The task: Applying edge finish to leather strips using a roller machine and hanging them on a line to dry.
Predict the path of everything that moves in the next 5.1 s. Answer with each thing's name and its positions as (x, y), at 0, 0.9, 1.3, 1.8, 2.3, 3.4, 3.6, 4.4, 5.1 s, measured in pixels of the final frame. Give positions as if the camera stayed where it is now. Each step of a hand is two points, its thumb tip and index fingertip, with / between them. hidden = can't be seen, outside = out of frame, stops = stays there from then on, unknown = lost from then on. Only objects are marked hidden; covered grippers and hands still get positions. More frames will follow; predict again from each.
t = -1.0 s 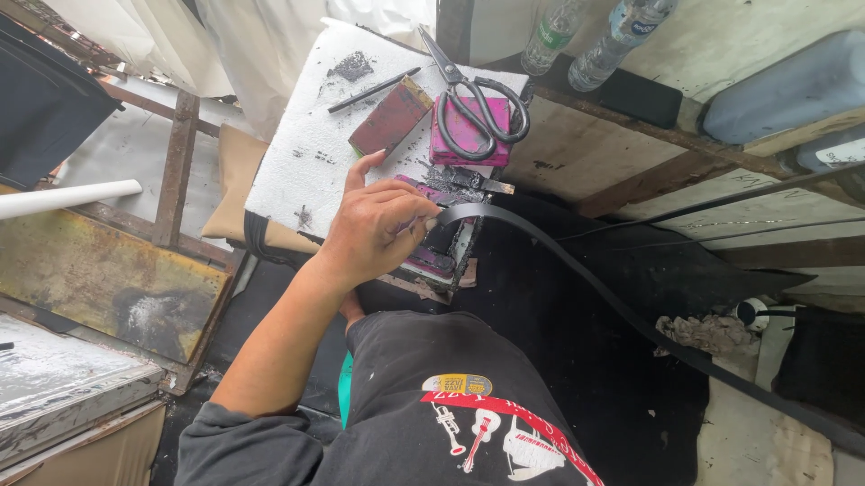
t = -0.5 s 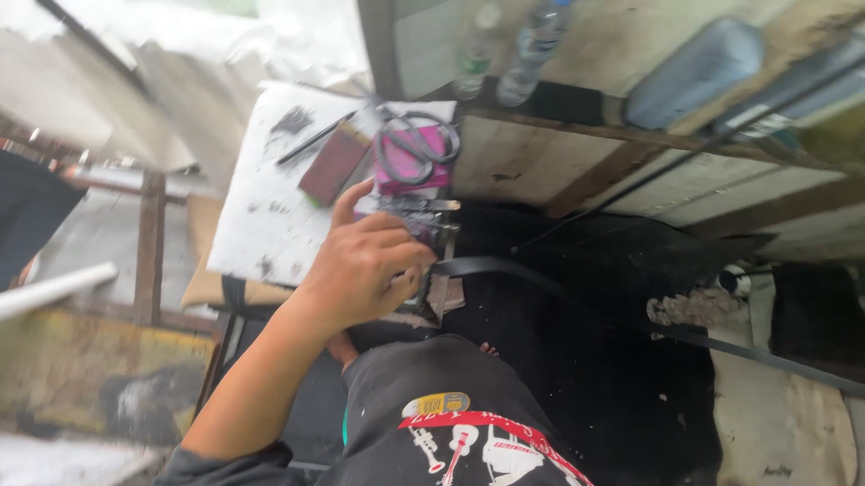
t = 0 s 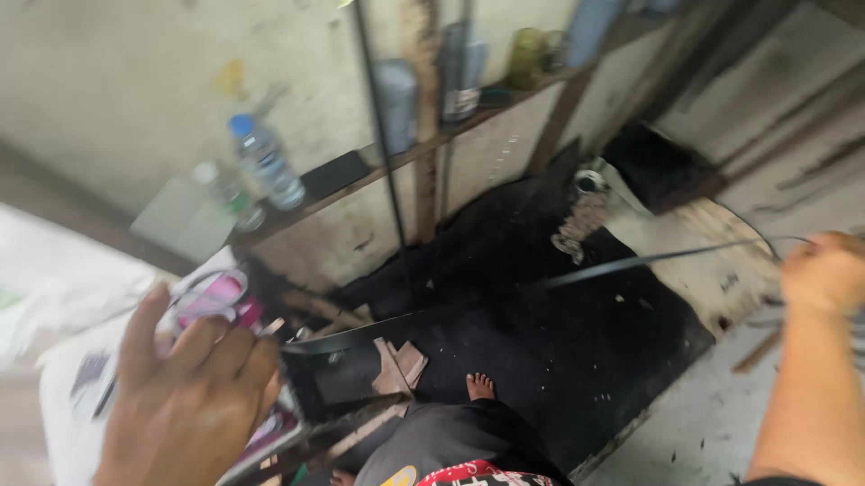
long black leather strip: (543, 285) (637, 353) (752, 327) outside outside outside outside outside outside
left hand: (275, 340)/(251, 367) outside/(823, 227) outside outside outside unknown
right hand: (797, 258)/(805, 253) (710, 402)/(711, 404) (739, 416)/(729, 413) outside outside outside outside unknown

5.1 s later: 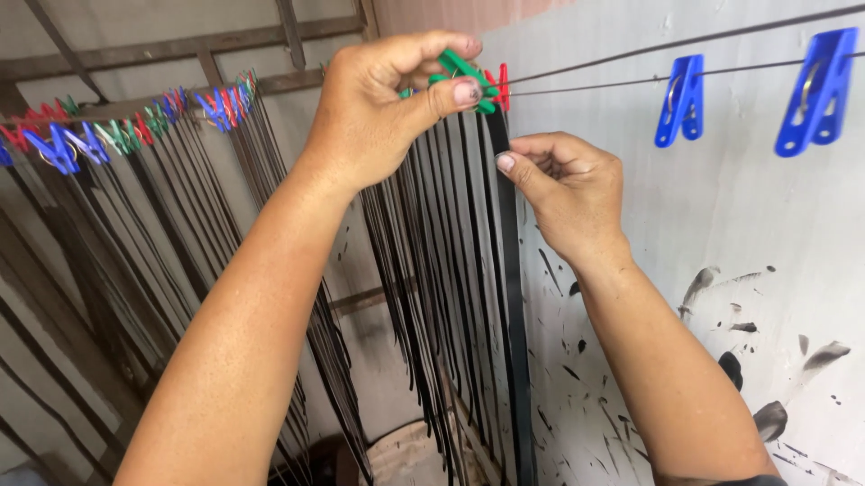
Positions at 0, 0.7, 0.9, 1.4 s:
left hand: (476, 87)/(477, 49) (479, 90)/(485, 46) (476, 94)/(483, 42) (429, 82)/outside
right hand: (502, 157)/(511, 147) (505, 153)/(509, 143) (503, 155)/(507, 145) (483, 157)/(479, 136)

